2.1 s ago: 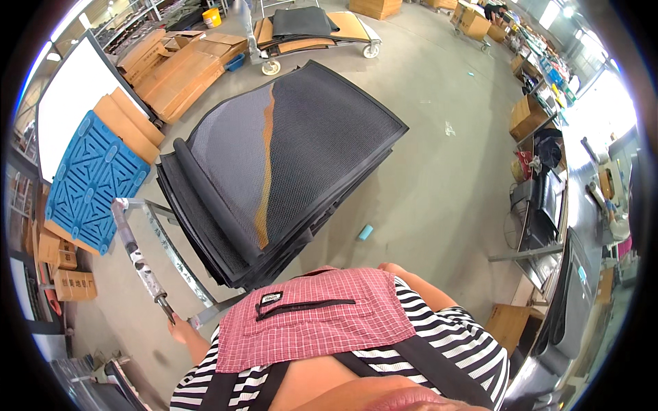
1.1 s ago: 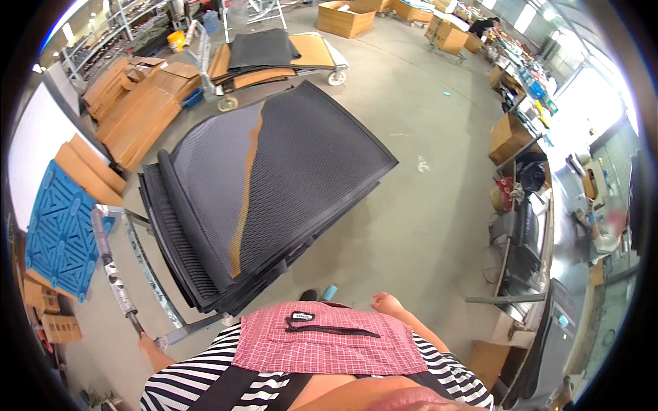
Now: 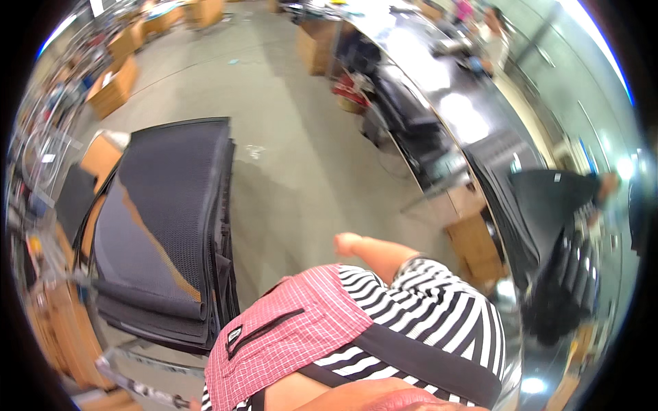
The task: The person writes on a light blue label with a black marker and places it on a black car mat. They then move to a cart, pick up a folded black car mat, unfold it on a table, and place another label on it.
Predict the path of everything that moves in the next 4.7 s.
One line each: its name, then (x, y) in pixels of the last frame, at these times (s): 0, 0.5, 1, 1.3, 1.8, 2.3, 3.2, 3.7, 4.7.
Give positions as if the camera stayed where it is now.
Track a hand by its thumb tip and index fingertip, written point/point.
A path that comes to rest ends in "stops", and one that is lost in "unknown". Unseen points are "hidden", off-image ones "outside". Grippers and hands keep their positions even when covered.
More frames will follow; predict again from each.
metal platform cart: (152, 344) (137, 261) (133, 206) (149, 199) (150, 199) (143, 202) (114, 119) stops
black car mats with gray and orange pattern: (164, 221) (164, 221) (164, 221) (164, 221) (164, 221) (164, 221) (168, 139) (166, 142) (161, 123)
left hand: (172, 369)/(170, 374) (147, 253)/(140, 257) (148, 225)/(140, 230) (160, 264)/(154, 275) (194, 285)/(186, 299) (201, 287)/(186, 297) (201, 207)/(183, 224) (189, 230)/(189, 252) (131, 199)/(137, 203)
right hand: (337, 254)/(338, 246) (309, 245)/(307, 239) (315, 188)/(319, 186) (320, 171)/(326, 173) (261, 111)/(261, 108) (258, 113)/(259, 111) (241, 84)/(241, 84) (223, 93)/(231, 98) (221, 96)/(227, 102)

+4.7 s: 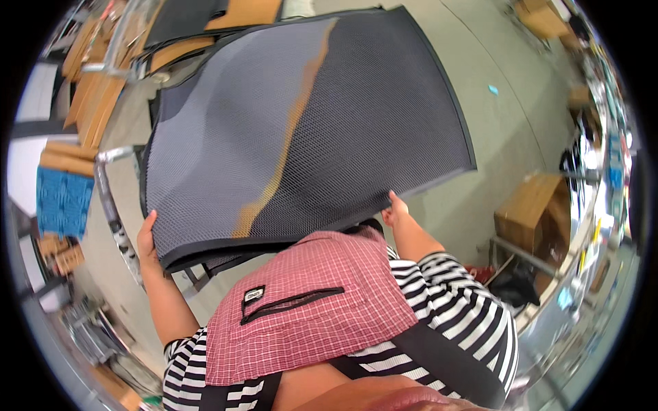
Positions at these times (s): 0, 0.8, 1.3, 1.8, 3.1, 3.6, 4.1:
black car mats with gray and orange pattern: (303, 139) (268, 128) (296, 132) (322, 116) (365, 141) (444, 166) (444, 207)
left hand: (154, 210)/(165, 205) (109, 154)/(121, 143) (177, 218)/(173, 205) (241, 228)/(241, 206) (298, 316)/(317, 309) (300, 345)/(317, 342) (324, 353)/(340, 356)
right hand: (391, 188)/(387, 197) (409, 174)/(407, 177) (425, 175)/(413, 175) (436, 170)/(425, 171) (425, 153)/(408, 153) (575, 271)/(564, 223) (556, 336)/(559, 301)

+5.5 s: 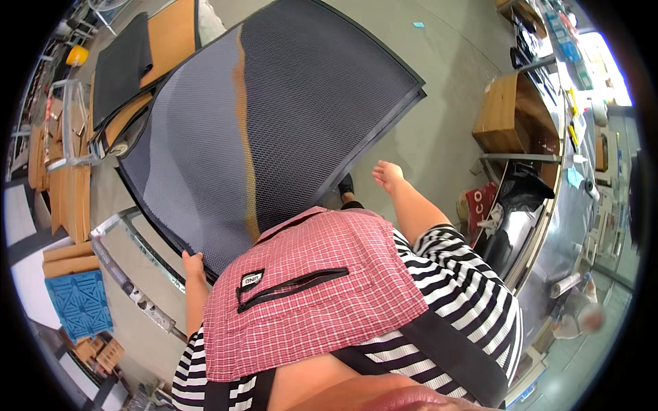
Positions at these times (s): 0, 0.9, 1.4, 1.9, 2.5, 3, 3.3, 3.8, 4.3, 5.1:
black car mats with gray and orange pattern: (267, 128) (283, 132) (280, 136) (283, 150) (263, 157) (269, 122) (349, 86) (482, 205) (546, 229) (546, 263)
left hand: (200, 253)/(192, 246) (266, 282)/(270, 284) (261, 254)/(266, 248) (271, 261)/(276, 263) (232, 271)/(239, 269) (177, 234)/(178, 232) (71, 242)/(73, 230) outside outside (537, 101)/(536, 106)
right hand: (379, 163)/(377, 164) (394, 95)/(407, 99) (401, 104)/(411, 86) (412, 86)/(414, 89) (402, 39)/(398, 43) (396, 67)/(396, 72) (450, 29)/(442, 33) (593, 237)/(591, 226) (479, 406)/(482, 402) outside

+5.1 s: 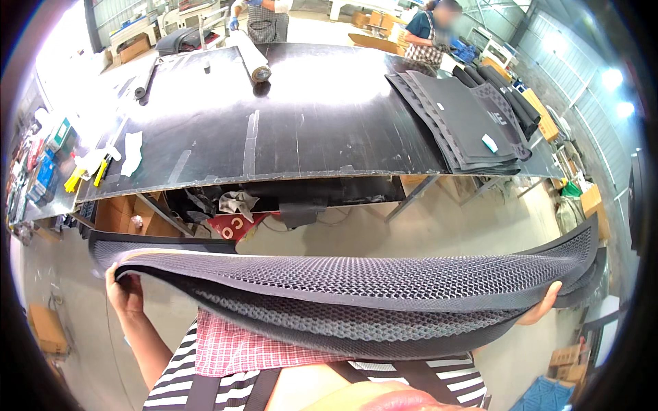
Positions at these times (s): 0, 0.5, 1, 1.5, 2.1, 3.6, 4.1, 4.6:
black car mats with gray and orange pattern: (344, 293) (333, 295) (289, 287) (254, 292) (182, 225) (264, 157) (260, 152) (254, 161)
left hand: (112, 263)/(117, 260) (148, 264)/(153, 264) (109, 242)/(121, 233) (71, 252)/(86, 238) (64, 224)/(75, 197) (158, 231)/(169, 232) (157, 231)/(163, 229) (145, 236)/(150, 228)
right hand: (554, 289)/(557, 275) (556, 332)/(569, 320) (567, 314)/(569, 298) (554, 304)/(554, 296) (551, 238)/(555, 234) (400, 212)/(385, 214) (407, 212)/(397, 215) (416, 218)/(406, 220)

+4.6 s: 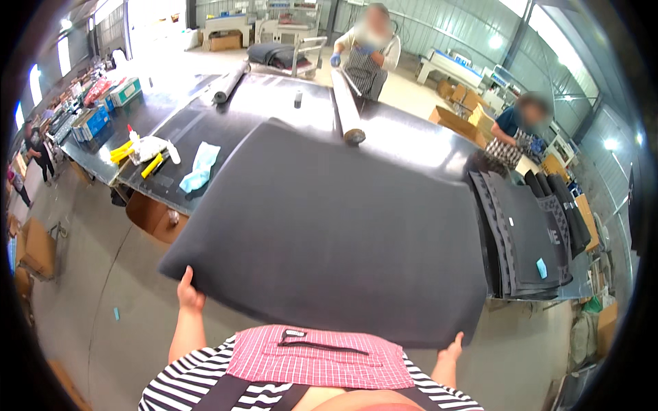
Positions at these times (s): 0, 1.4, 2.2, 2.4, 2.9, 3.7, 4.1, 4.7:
black car mats with gray and orange pattern: (334, 236) (327, 257) (321, 260) (321, 262) (322, 270) (321, 262) stops
left hand: (187, 269)/(195, 260) (183, 290)/(182, 283) (178, 295)/(178, 289) stops
right hand: (462, 332)/(451, 330) (466, 343)/(460, 343) (464, 348)/(458, 348) stops

